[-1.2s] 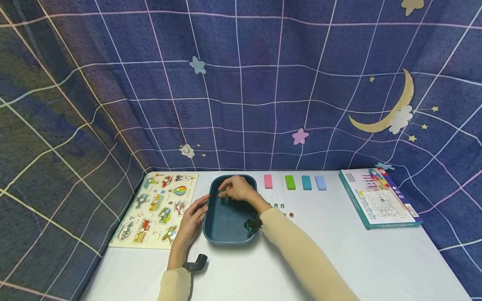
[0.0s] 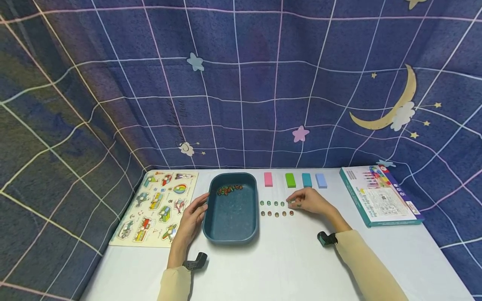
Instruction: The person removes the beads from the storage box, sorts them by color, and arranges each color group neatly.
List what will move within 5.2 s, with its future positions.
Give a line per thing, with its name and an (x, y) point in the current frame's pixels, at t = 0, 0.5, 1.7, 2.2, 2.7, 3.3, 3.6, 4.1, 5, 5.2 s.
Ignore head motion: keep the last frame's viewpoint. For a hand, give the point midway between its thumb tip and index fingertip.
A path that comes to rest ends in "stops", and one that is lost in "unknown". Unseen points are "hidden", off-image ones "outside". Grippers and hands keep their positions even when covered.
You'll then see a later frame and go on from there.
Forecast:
red glass bead: hidden hidden hidden (218, 198) (240, 183) (298, 212) stops
right hand: (283, 204) (284, 204) (213, 194) (213, 197) (236, 183) (292, 212) (292, 214) (269, 194) (219, 192) (220, 194)

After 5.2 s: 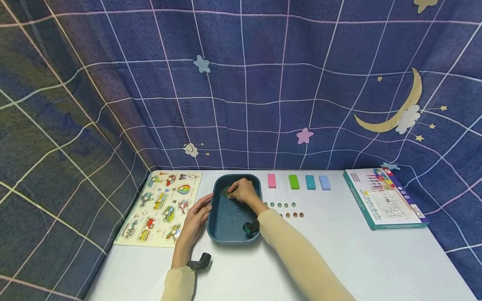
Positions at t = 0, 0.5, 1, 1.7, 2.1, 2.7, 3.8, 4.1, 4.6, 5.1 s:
red glass bead: (229, 195) (230, 184) (293, 198) (307, 215) stops
red glass bead: hidden hidden hidden hidden hidden hidden (228, 187) (274, 188) (317, 214) (314, 216)
right hand: (224, 195) (226, 183) (285, 198) (300, 216) (299, 208) (234, 179) (224, 188) (269, 190) (312, 215) (308, 213)

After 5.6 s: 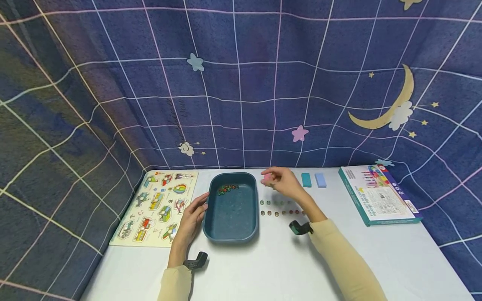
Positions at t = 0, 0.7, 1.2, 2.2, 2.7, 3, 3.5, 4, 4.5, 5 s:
green glass bead: hidden (222, 195) (226, 183) (297, 202) stops
green glass bead: hidden hidden hidden hidden hidden hidden hidden (219, 194) (278, 182) (304, 202)
right hand: (257, 179) (217, 194) (222, 184) (292, 204) (282, 189) (244, 179) (214, 192) (214, 194) (273, 184) (303, 201)

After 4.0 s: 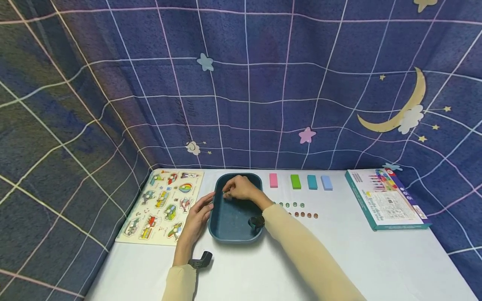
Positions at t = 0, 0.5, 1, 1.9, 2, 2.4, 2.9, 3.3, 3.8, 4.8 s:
green glass bead: (224, 194) (284, 184) (310, 204) stops
red glass bead: hidden hidden hidden hidden hidden hidden (227, 194) (238, 179) (309, 199) (322, 216)
right hand: (220, 193) (279, 185) (309, 203) (260, 180) (247, 179) (223, 184) (223, 193) (234, 180) (302, 199) (316, 211)

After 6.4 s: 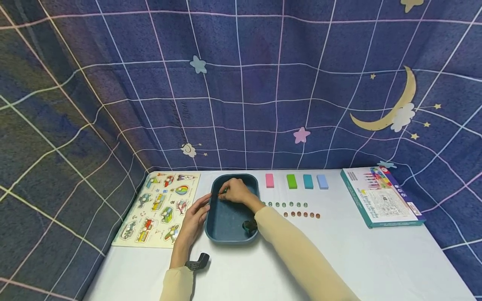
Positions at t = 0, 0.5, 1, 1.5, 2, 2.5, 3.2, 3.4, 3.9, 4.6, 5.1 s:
red glass bead: (220, 196) (264, 181) (325, 213) stops
red glass bead: hidden hidden hidden hidden hidden hidden (220, 197) (221, 192) (292, 192) (330, 216) (330, 216)
right hand: (215, 194) (259, 183) (318, 213) (318, 216) (309, 200) (235, 180) (216, 197) (217, 191) (285, 194) (324, 216) (321, 206)

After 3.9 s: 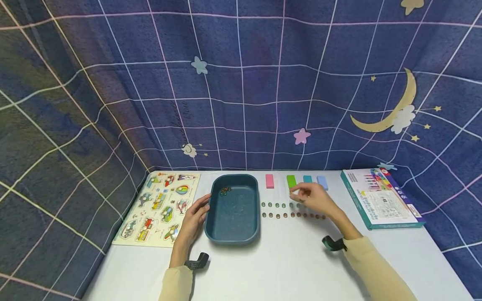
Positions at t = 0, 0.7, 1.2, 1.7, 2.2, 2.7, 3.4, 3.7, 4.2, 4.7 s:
red glass bead: (291, 193) (330, 217) (329, 217) (329, 217) (329, 217) (329, 217) (329, 217) hidden hidden hidden
green glass bead: hidden hidden hidden hidden hidden (223, 195) (286, 187) (311, 201) (312, 205) (312, 206)
right hand: (285, 194) (323, 217) (320, 207) (250, 177) (220, 188) (219, 193) (282, 189) (308, 201) (307, 207) (287, 185)

